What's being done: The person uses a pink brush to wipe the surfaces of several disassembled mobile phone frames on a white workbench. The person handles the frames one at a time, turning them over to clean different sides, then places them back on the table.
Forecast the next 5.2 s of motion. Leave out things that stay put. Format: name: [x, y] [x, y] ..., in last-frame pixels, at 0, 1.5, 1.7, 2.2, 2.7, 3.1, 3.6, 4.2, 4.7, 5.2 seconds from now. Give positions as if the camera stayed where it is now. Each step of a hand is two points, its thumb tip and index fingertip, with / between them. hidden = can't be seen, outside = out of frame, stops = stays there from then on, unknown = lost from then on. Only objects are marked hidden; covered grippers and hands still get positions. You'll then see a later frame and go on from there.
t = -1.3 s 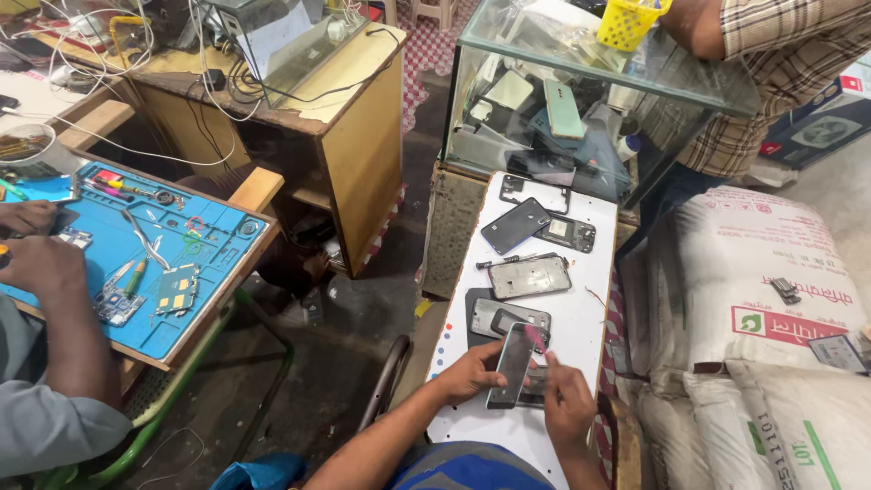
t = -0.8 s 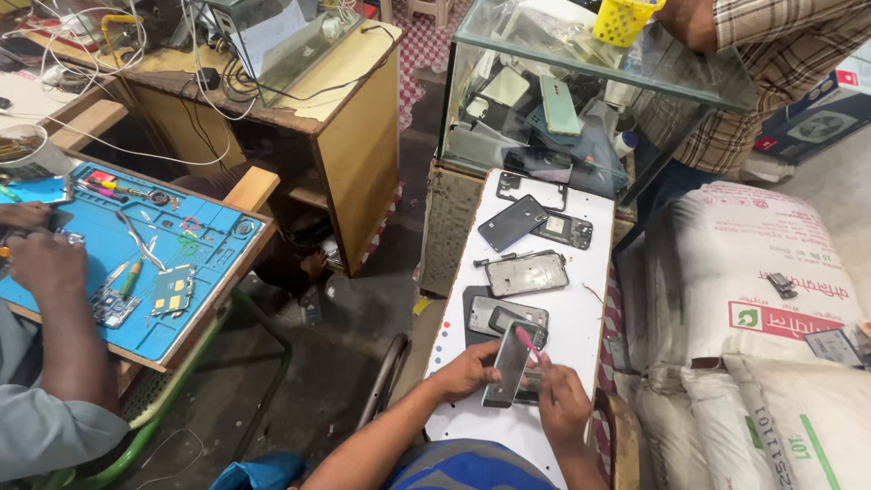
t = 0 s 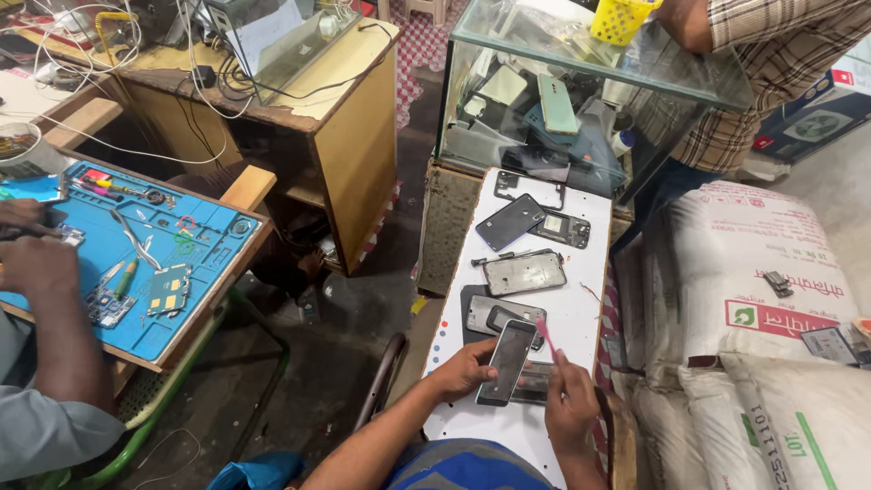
pink brush: [550, 344] [533, 344] [538, 338] [532, 340] [543, 338] [531, 342] [536, 343] [535, 340] [526, 344] [532, 339]
right hand: [555, 367]/[559, 349] [543, 368]/[543, 349] [545, 365]/[545, 345] [543, 363]/[541, 346] [547, 363]/[550, 345] [540, 367]/[540, 347] [543, 365]/[544, 345] [542, 366]/[543, 345] [536, 370]/[535, 349] [544, 367]/[543, 346]

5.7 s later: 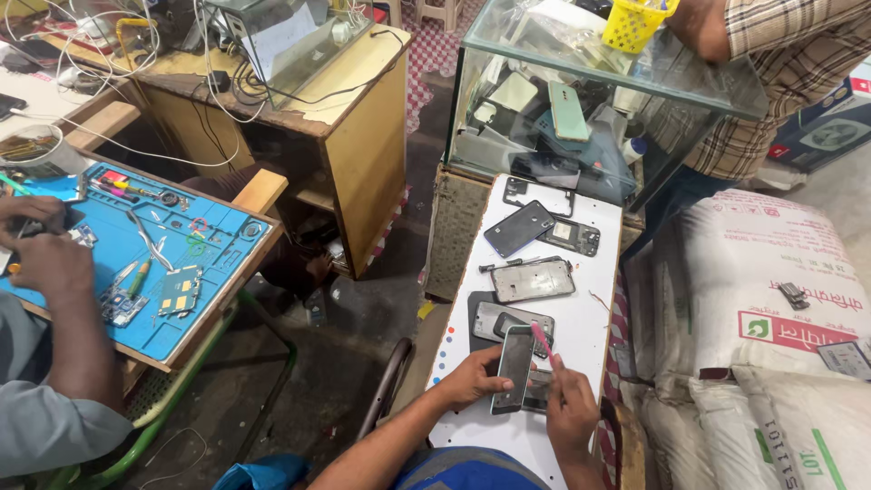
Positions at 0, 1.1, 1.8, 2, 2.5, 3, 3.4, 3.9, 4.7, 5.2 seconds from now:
pink brush: [547, 348] [547, 349] [539, 351] [539, 350] [543, 350] [541, 353] [533, 356] [529, 357] [534, 354] [543, 355]
left hand: [513, 388]/[527, 358] [509, 382]/[522, 354] [499, 361]/[524, 357] [492, 349]/[521, 362] [505, 363]/[527, 357] [504, 376]/[529, 349] [512, 386]/[525, 350] [510, 392]/[518, 328] [512, 394]/[520, 334] [512, 394]/[523, 342]
right hand: [553, 375]/[556, 355] [554, 377]/[556, 354] [548, 378]/[548, 355] [548, 379]/[548, 356] [551, 375]/[551, 355] [546, 378]/[547, 356] [545, 380]/[544, 360] [540, 384]/[542, 365] [543, 379]/[544, 365] [546, 381]/[552, 359]

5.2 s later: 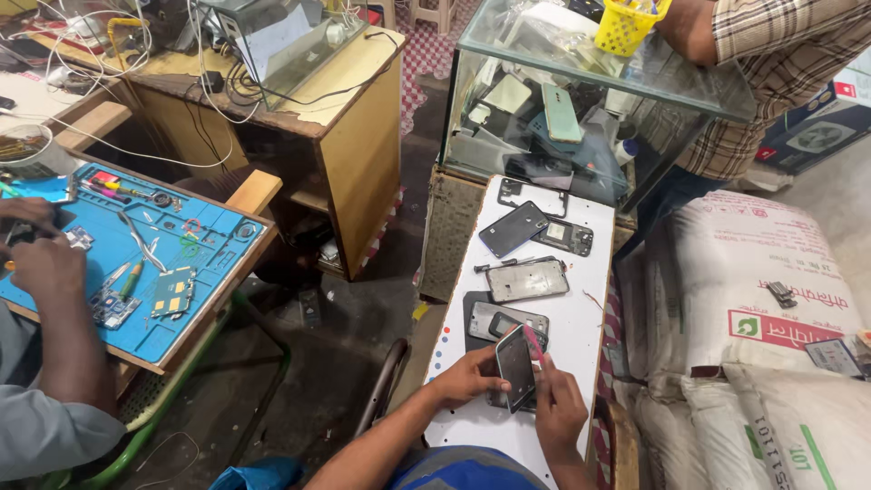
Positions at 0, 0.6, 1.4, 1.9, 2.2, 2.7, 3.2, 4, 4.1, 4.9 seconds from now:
pink brush: [538, 351] [536, 353] [524, 365] [525, 364] [522, 363] [538, 353] [534, 354] [517, 364] [528, 356] [519, 357]
left hand: [507, 390]/[518, 339] [512, 386]/[523, 354] stops
right hand: [541, 377]/[547, 356] [541, 378]/[546, 362] [534, 386]/[534, 370] [534, 383]/[536, 365] [532, 383]/[532, 369] [545, 375]/[543, 373] [541, 377]/[542, 358] [529, 384]/[529, 367] stops

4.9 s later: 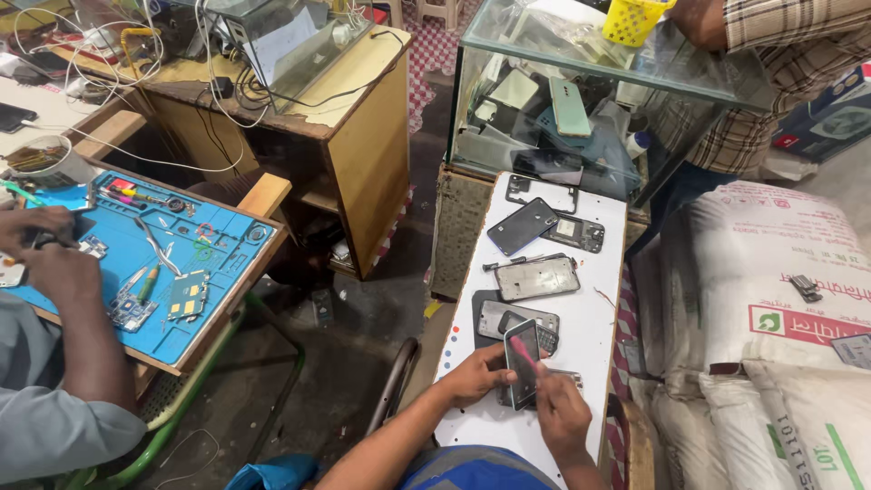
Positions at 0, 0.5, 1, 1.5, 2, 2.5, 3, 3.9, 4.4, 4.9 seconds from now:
pink brush: [528, 358] [541, 350] [549, 350] [556, 355] [516, 364] [514, 367] [527, 356] [521, 365] [531, 363] [534, 354]
dark phone frame with pale rim: [523, 365] [524, 365] [526, 364] [525, 366] [505, 334] [496, 317] [482, 310] [494, 308] [495, 311] [500, 317]
left hand: [516, 379]/[532, 355] [518, 379]/[529, 356] [516, 376]/[530, 352] [522, 385]/[537, 355] [481, 340]/[515, 317] [471, 319]/[508, 300] [448, 304]/[498, 295] [463, 303]/[513, 296] [463, 308]/[511, 298] [468, 310]/[516, 310]
right hand: [539, 383]/[540, 363] [550, 376]/[549, 361] [555, 380]/[557, 359] [559, 375]/[560, 370] [534, 389]/[530, 370] [530, 382]/[525, 373] [539, 380]/[538, 361] [531, 387]/[530, 377] [538, 386]/[538, 385] [543, 381]/[546, 363]

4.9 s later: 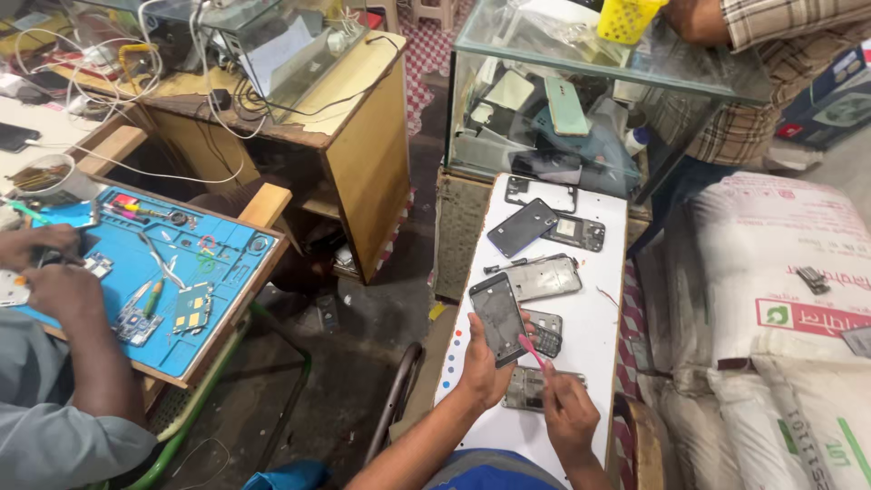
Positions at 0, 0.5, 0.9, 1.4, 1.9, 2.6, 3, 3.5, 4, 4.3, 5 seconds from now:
pink brush: [535, 355] [538, 360] [513, 375] [515, 372] [513, 382] [546, 368] [538, 363] [537, 358] [547, 355] [549, 358] [539, 356]
dark phone frame with pale rim: [499, 320] [496, 320] [492, 311] [495, 314] [493, 318] [521, 371] [499, 379] [496, 372] [501, 380] [498, 372] [496, 371]
left hand: [467, 314]/[515, 311] [464, 314]/[510, 306] [460, 308]/[508, 305] [465, 315]/[513, 306] [462, 318]/[512, 311] [517, 357]/[530, 346] [480, 356]/[521, 389] [485, 348]/[523, 383] [489, 355]/[526, 391] [485, 350]/[530, 363] [483, 351]/[525, 365]
right hand: [546, 382]/[547, 364] [547, 389]/[548, 371] [531, 402]/[526, 385] [532, 397]/[527, 378] [527, 404]/[524, 392] [551, 390]/[557, 371] [547, 386]/[551, 366] [547, 387]/[547, 365] [551, 382]/[556, 362] [554, 384]/[558, 364] [547, 383]/[550, 362]

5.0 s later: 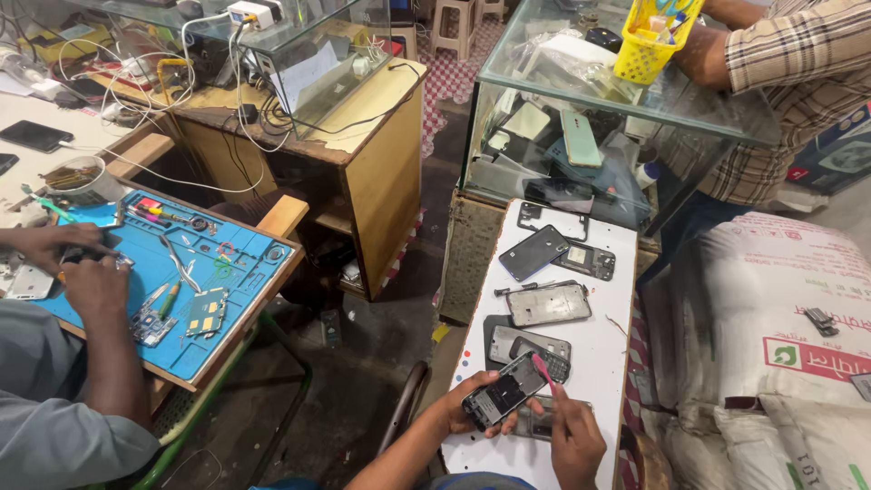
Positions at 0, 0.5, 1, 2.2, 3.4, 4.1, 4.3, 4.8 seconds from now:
pink brush: [548, 378] [560, 373] [550, 380] [542, 384] [540, 387] [538, 389] stops
dark phone frame with pale rim: [505, 391] [507, 396] [506, 397] [509, 404] [518, 405] stops
left hand: [493, 369]/[533, 386] [497, 385]/[533, 388] [506, 403]/[538, 387] [505, 419]/[537, 386] stops
right hand: [555, 406]/[559, 385] [563, 404]/[569, 383] [553, 407]/[560, 387] [547, 410]/[552, 390] [548, 413]/[549, 391] [547, 416]/[550, 394] stops

